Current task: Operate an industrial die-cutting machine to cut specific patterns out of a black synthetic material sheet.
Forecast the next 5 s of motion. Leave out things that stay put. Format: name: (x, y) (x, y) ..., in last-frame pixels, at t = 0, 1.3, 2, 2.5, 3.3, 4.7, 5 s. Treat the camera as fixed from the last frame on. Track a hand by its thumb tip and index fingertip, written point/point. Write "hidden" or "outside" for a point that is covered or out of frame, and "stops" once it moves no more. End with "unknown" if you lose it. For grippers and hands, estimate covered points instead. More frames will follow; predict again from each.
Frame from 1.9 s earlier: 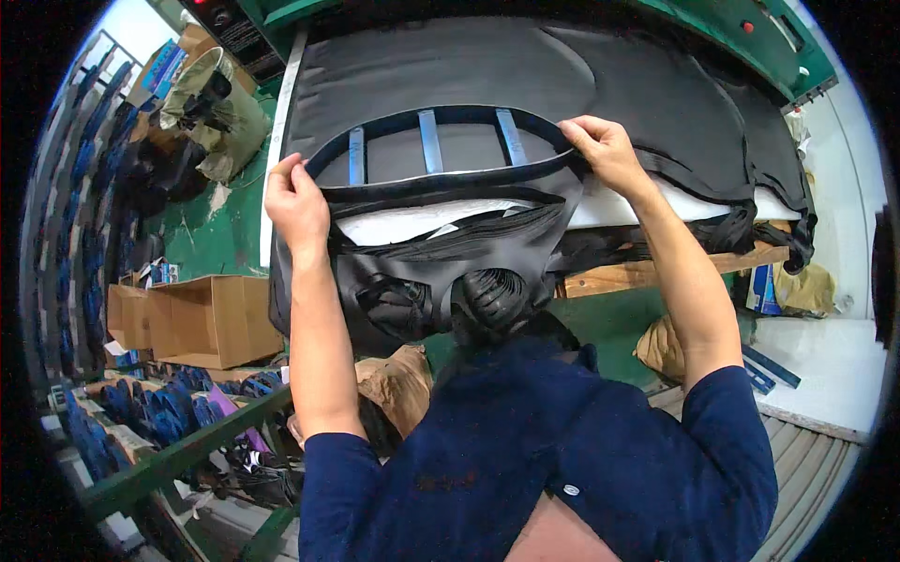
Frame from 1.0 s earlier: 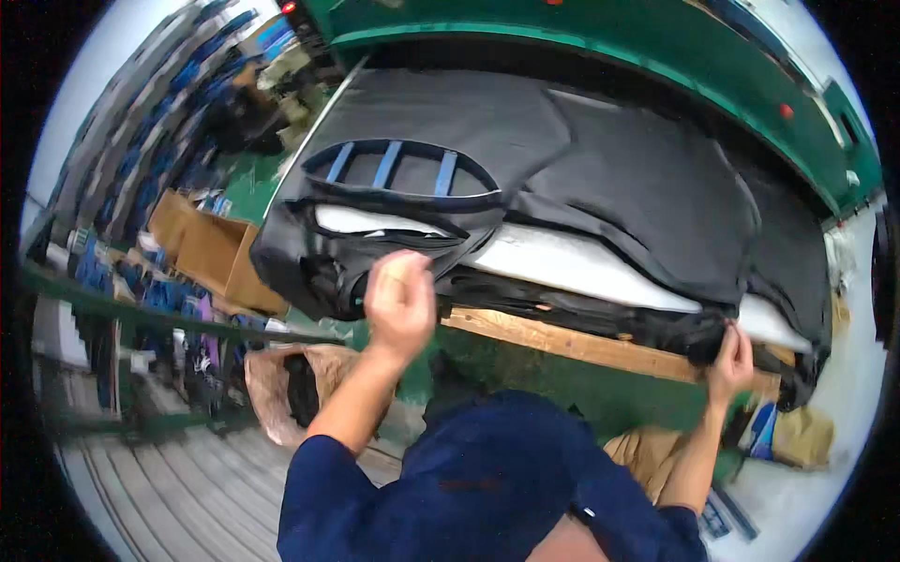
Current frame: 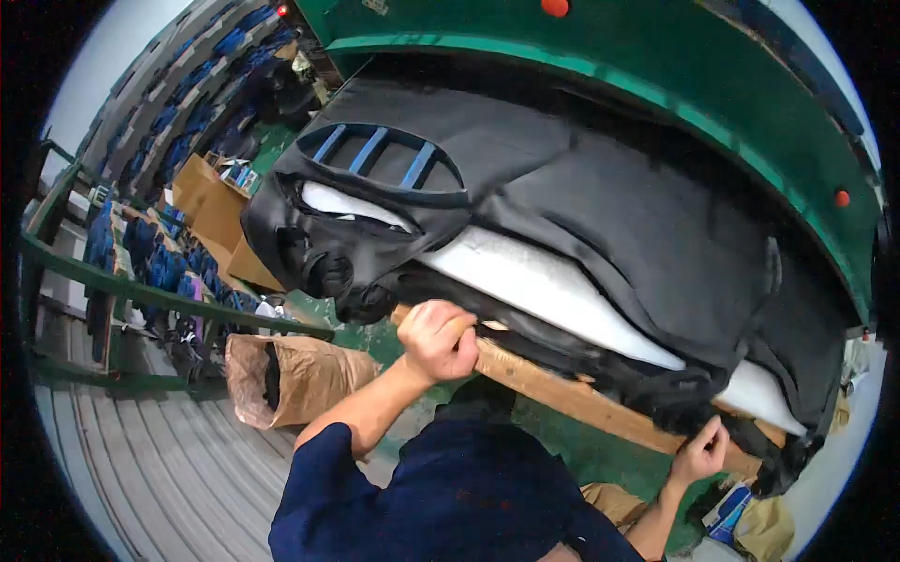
large blue cutting die frame: hidden (690, 42) (690, 42) (718, 60) (718, 39) (714, 1) hidden
wooden sliding tray with white cutting board: (577, 402) (630, 252) (671, 286) (671, 286) (671, 286) (585, 310) (562, 333)
black synthetic material sheet: (577, 204) (617, 209) (690, 226) (690, 226) (690, 226) (597, 177) (600, 190)
left hand: (466, 327)/(470, 320) (530, 171)/(521, 178) (521, 60)/(517, 71) (680, 5)/outside outside (528, 248)/(519, 248) (506, 276)/(497, 274)
right hand: (714, 420)/(714, 419) (738, 286)/(733, 293) (826, 235)/(816, 249) (806, 94)/(819, 92) (788, 80)/(794, 74) (649, 318)/(657, 326) (636, 341)/(643, 349)

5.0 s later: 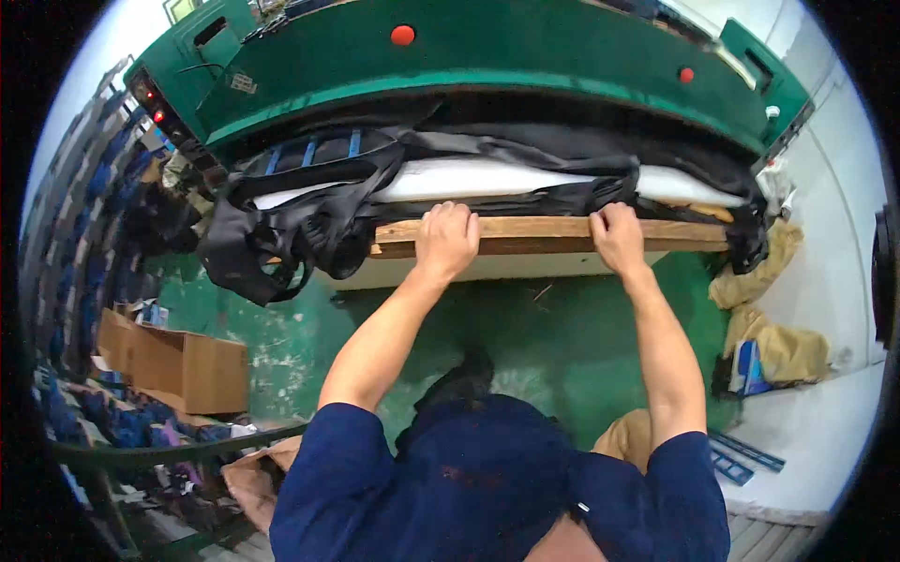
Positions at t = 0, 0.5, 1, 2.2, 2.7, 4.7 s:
oval blue cutting die: (312, 152) (312, 152) (318, 199) (337, 207) (316, 195) (366, 110)
wooden sliding tray with white cutting board: (541, 232) (558, 256) (590, 318) (556, 326) stops
black synthetic material sheet: (499, 145) (486, 147) (483, 158) (483, 158) (441, 131) (417, 186)
left hand: (474, 217)/(465, 221) (489, 249)/(486, 225) (251, 215)/(253, 189) (277, 234)/(278, 192) (270, 238)/(248, 187) (252, 251)/(239, 204)
right hand: (593, 215)/(602, 220) (626, 239)/(628, 235) (669, 248)/(670, 243) (306, 209)/(323, 208) (297, 181)/(308, 177) (384, 110)/(371, 109)

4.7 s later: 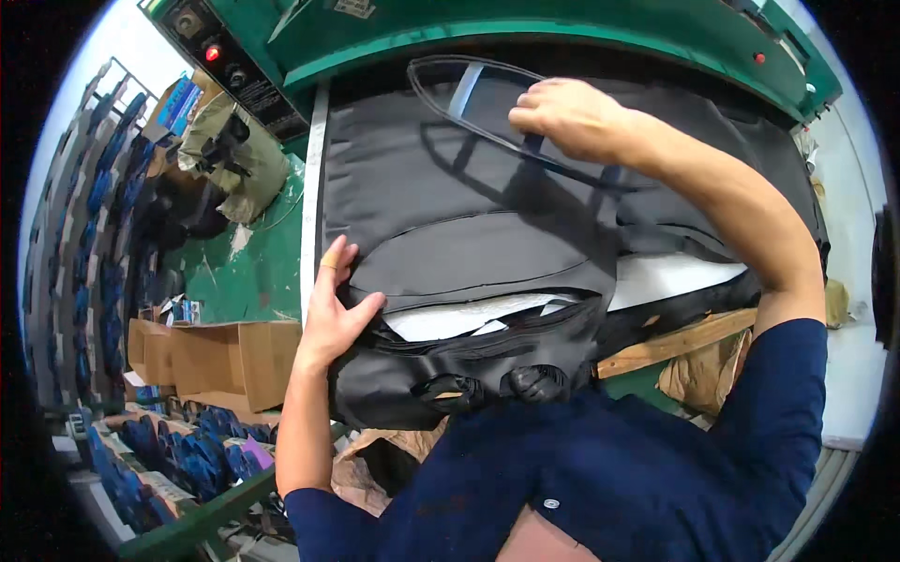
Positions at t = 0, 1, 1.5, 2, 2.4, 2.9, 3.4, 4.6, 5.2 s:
oval blue cutting die: (520, 124) (502, 178) (506, 177) (506, 173) (506, 169) (514, 163) (522, 157) (529, 170) (529, 170)
wooden sliding tray with white cutting board: (675, 343) (675, 343) (675, 343) (675, 343) (675, 343) (675, 343) (675, 343) (704, 329) (700, 287)
black synthetic material sheet: (577, 218) (633, 206) (633, 206) (633, 206) (633, 206) (633, 206) (633, 206) (646, 179) (642, 147)
left hand: (379, 296)/(342, 237) (433, 210)/(397, 161) (435, 208)/(399, 159) (438, 208)/(404, 160) (438, 203)/(406, 161) (445, 201)/(411, 159) (417, 163)/(395, 145) (616, 343)/(620, 331) (611, 289)/(613, 278)
right hand: (544, 128)/(529, 124) (621, 146)/(614, 147) (621, 146)/(614, 148) (624, 138)/(613, 142) (619, 137)/(612, 136) (618, 137)/(615, 135) (716, 234)/(710, 226) (751, 305)/(749, 299) (746, 262)/(744, 259)

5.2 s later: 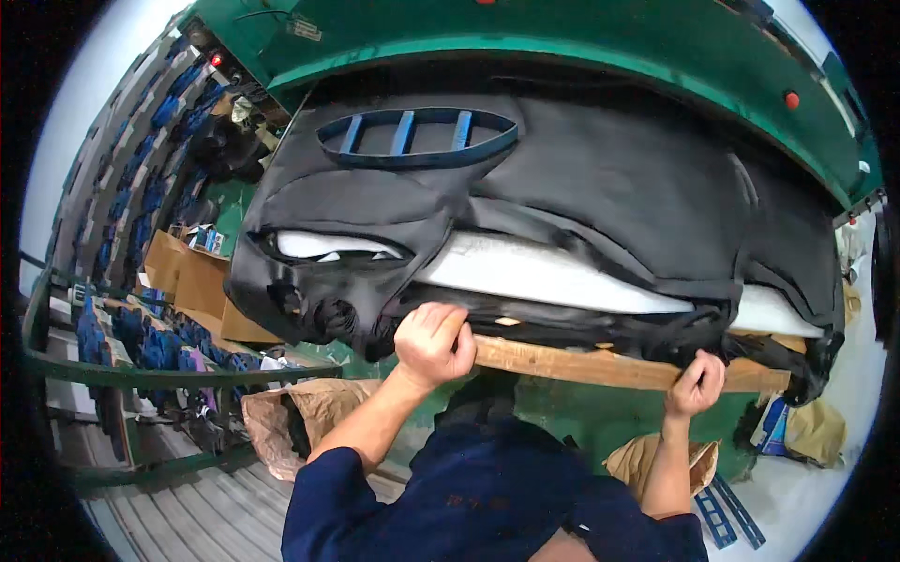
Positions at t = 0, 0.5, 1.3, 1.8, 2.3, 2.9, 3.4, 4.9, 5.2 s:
oval blue cutting die: (408, 138) (416, 109) (427, 116) (427, 122) (418, 134) stops
wooden sliding tray with white cutting board: (598, 368) (579, 326) (578, 344) (586, 345) (586, 346) (599, 292) (616, 264) (600, 244) (599, 228)
black synthetic material sheet: (562, 176) (555, 171) (553, 186) (553, 186) (541, 194) (557, 166) (597, 166) (554, 142) (554, 134)
left hand: (462, 326)/(463, 314) (432, 138)/(422, 116) (437, 137)/(431, 124) (436, 141)/(429, 126) (479, 187)/(477, 159) (474, 183)/(471, 159) (479, 66)/(471, 65) (536, 217)/(527, 218) (541, 207)/(529, 204)
right hand: (701, 359)/(699, 354) (700, 320)/(700, 319) (704, 330)/(702, 325) (701, 335)/(701, 325) (702, 334)/(702, 324) (715, 305)/(716, 295) (798, 166)/(793, 175) (628, 245)/(631, 236) (632, 222)/(631, 218)

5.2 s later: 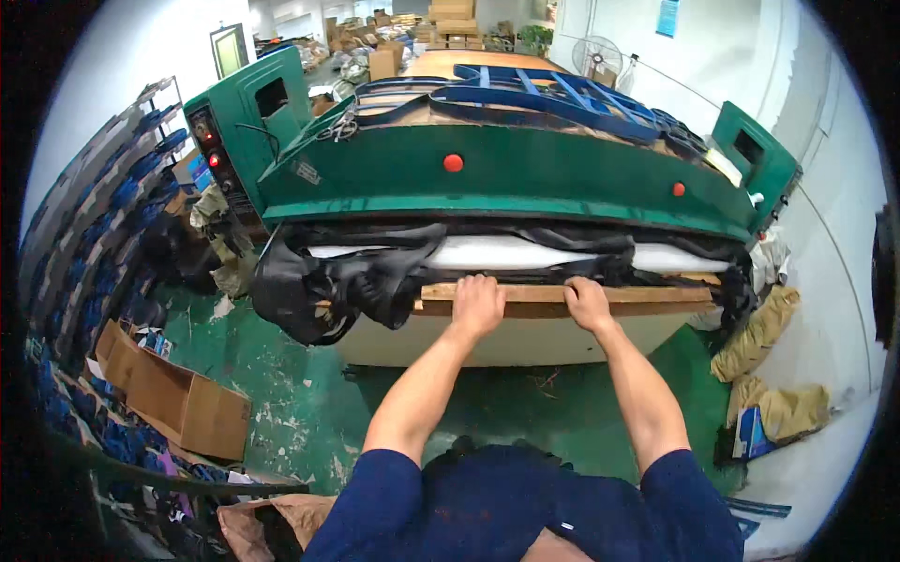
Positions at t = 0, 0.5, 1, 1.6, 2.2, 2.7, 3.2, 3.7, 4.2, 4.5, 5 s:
oval blue cutting die: (394, 247) (394, 247) (394, 247) (419, 279) (422, 287) (407, 292) (408, 292) (407, 198) (391, 226) (393, 242) (388, 238)
wooden sliding tray with white cutting board: (548, 295) (555, 324) (572, 399) (551, 437) (507, 416) stops
black synthetic material sheet: (506, 236) (518, 246) (535, 276) (461, 300) (461, 300) (461, 300) (446, 315) (462, 310) (467, 306) (482, 312) (482, 312)
left hand: (504, 290)/(493, 291) (498, 318)/(487, 315) (503, 398)/(495, 384) (336, 297)/(338, 294) (343, 296)/(343, 291) (336, 291)/(334, 286) (338, 302)/(318, 241) (340, 303)/(320, 243) (324, 281)/(300, 238) (327, 279)/(300, 239) (338, 293)/(343, 262)
right hand: (570, 288)/(569, 287) (569, 319)/(570, 314) (586, 393)/(588, 384) (605, 388)/(604, 393) (411, 292)/(417, 281) (424, 288)/(408, 281) (419, 294)/(409, 286) (434, 218)/(412, 206) (395, 215)/(414, 221) (393, 236)/(415, 242) (462, 204)/(468, 202)

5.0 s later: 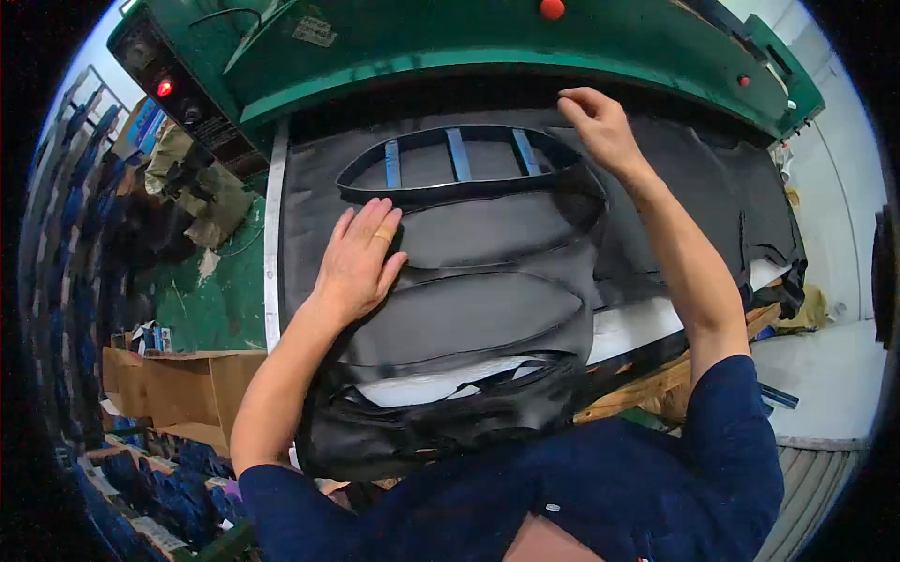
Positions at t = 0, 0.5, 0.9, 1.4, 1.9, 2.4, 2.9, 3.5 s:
oval blue cutting die: (458, 162) (456, 165) (451, 164) (456, 161) (459, 161) (451, 156) (456, 150) (522, 186)
wooden sliding tray with white cutting board: (654, 384) (654, 384) (654, 384) (654, 384) (654, 384) (654, 384) (658, 366) (681, 370)
black synthetic material sheet: (570, 239) (570, 239) (570, 239) (570, 239) (570, 239) (570, 239) (570, 239) (595, 231)
left hand: (398, 255)/(395, 209) (372, 216)/(350, 180) (346, 196)/(324, 184) (354, 194)/(331, 182) (357, 190)/(333, 179) (358, 186)/(334, 175) (360, 173)/(331, 166) (608, 390)/(608, 382)
right hand: (557, 107)/(555, 101) (592, 168)/(582, 154) (590, 169)/(580, 155) (590, 166)/(581, 154) (590, 162)/(583, 150) (683, 212)/(674, 197) (737, 325)/(737, 315) (727, 317)/(726, 311)

